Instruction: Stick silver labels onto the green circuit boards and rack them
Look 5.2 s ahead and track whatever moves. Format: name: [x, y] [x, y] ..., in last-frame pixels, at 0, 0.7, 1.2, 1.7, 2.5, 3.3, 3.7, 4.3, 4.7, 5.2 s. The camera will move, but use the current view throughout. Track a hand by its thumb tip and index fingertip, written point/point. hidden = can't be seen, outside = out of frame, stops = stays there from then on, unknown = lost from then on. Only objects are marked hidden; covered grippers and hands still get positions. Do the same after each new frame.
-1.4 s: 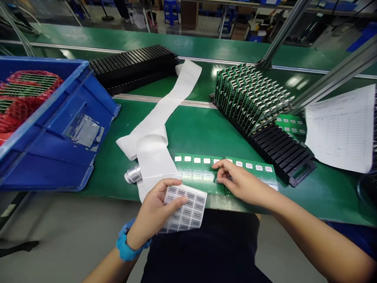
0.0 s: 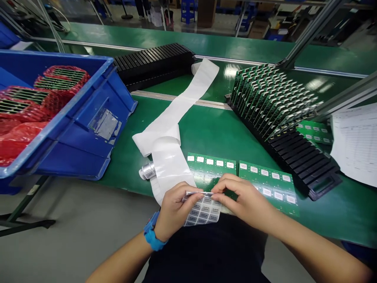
long white strip of silver labels: [171, 167] [162, 160] [155, 158] [160, 165] [155, 168] [157, 168] [156, 168] [156, 170] [157, 161] [156, 160]
green circuit board panel: [211, 171] [211, 171] [211, 171] [211, 171] [211, 171] [211, 171] [211, 171] [211, 171] [229, 163] [253, 159]
left hand: [200, 193]/[202, 194] [143, 175]/[143, 177] [104, 190]/[124, 182] [169, 193]/[172, 197] [184, 194]/[185, 200] [187, 203]/[182, 213] [187, 205]/[181, 214] [185, 206]/[179, 216] [165, 191]/[168, 189] [178, 197]/[173, 178]
right hand: [215, 196]/[212, 197] [221, 177]/[223, 186] [222, 179]/[220, 168] [211, 180]/[208, 177] [189, 193]/[188, 191] [197, 175]/[200, 182] [191, 173]/[187, 168] [196, 177]/[196, 174] [229, 196]/[240, 172] [259, 185]/[256, 163]

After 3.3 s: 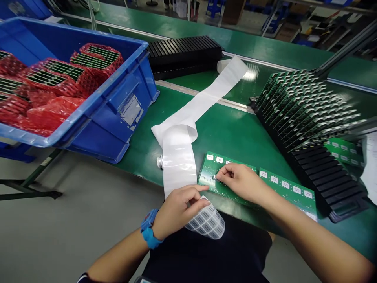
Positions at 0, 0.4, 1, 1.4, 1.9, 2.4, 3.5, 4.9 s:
long white strip of silver labels: [179, 161] [179, 161] [178, 162] [182, 154] [180, 152] [177, 153] [170, 161] [174, 164]
green circuit board panel: [226, 177] [226, 177] [226, 177] [252, 168] [276, 168] [271, 181] [238, 140] [238, 140]
left hand: [207, 201]/[201, 210] [208, 203]/[201, 211] [206, 204]/[199, 213] [187, 186]/[189, 184] [200, 194]/[194, 174] [198, 189]/[191, 170] [205, 181]/[207, 185] [210, 196]/[213, 198]
right hand: [218, 175]/[219, 182] [214, 172]/[211, 166] [218, 176]/[219, 173] [254, 203]/[269, 180] [284, 197]/[284, 173] [274, 202]/[269, 174] [217, 187]/[214, 189] [221, 158]/[218, 148]

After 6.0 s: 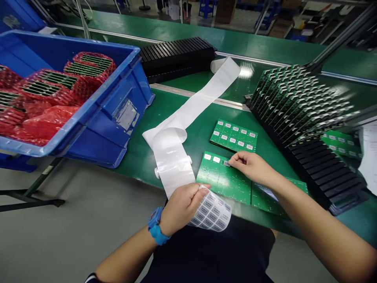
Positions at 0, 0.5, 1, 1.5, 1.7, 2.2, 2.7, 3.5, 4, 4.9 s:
long white strip of silver labels: [174, 164] [175, 162] [175, 161] [174, 160] [173, 160] [176, 159] [177, 160] [179, 161] [179, 157] [184, 156]
left hand: [205, 188]/[211, 195] [207, 188]/[207, 202] [208, 187]/[203, 203] [213, 193]/[213, 186] [209, 186]/[210, 191] [213, 186]/[209, 196] [221, 194]/[223, 194] [220, 185]/[224, 197] [222, 189]/[211, 205] [222, 187]/[221, 177]
right hand: [229, 160]/[233, 166] [238, 160]/[239, 153] [238, 166]/[236, 163] [218, 193]/[222, 198] [221, 193]/[213, 189] [249, 164]/[250, 169] [252, 167]/[252, 160] [264, 174]/[257, 170] [263, 174]/[261, 177] [286, 175]/[282, 167]

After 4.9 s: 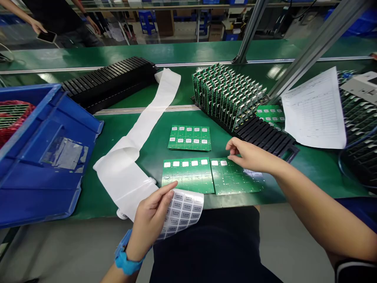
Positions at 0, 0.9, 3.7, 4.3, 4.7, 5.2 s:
long white strip of silver labels: [125, 179] [118, 187] hidden [162, 158] [167, 158] [165, 156]
left hand: [173, 193]/[175, 183] [185, 191]/[181, 185] unknown
right hand: [231, 158]/[228, 152] [196, 198]/[196, 190] [255, 155]/[249, 150] [253, 162]/[248, 161] [212, 181]/[215, 183] [261, 176]/[265, 181]

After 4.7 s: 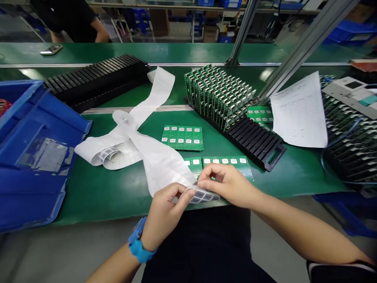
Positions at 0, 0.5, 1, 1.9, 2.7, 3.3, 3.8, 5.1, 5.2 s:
long white strip of silver labels: [156, 159] [154, 156] [155, 157] [155, 158] [145, 155] [142, 155] [146, 157] [131, 148] [129, 149]
left hand: [191, 190]/[190, 198] [176, 185]/[172, 174] [182, 190]/[174, 177] [187, 194]/[187, 189] [175, 186]/[178, 192] [172, 184]/[175, 189] [175, 190]/[185, 184] [136, 179]/[142, 170] unknown
right hand: [200, 181]/[204, 182] [249, 175]/[254, 179] [249, 173]/[246, 167] [212, 191]/[209, 179] [211, 176]/[213, 181] [230, 176]/[232, 177] [222, 175]/[215, 172] [213, 176]/[217, 181] [213, 176]/[216, 182]

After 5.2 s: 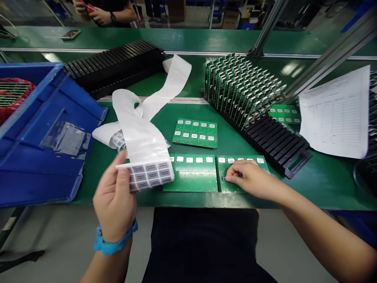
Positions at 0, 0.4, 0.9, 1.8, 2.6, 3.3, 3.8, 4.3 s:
long white strip of silver labels: [145, 140] [136, 142] [139, 148] [147, 152] [96, 136] [102, 138] [125, 148] [134, 154]
right hand: [227, 176]/[230, 182] [226, 172]/[222, 169] [211, 176]/[205, 173] [189, 193]/[184, 191] [190, 176]/[194, 182] [192, 176]/[192, 175] [202, 176]/[196, 173] [170, 188]/[171, 186]

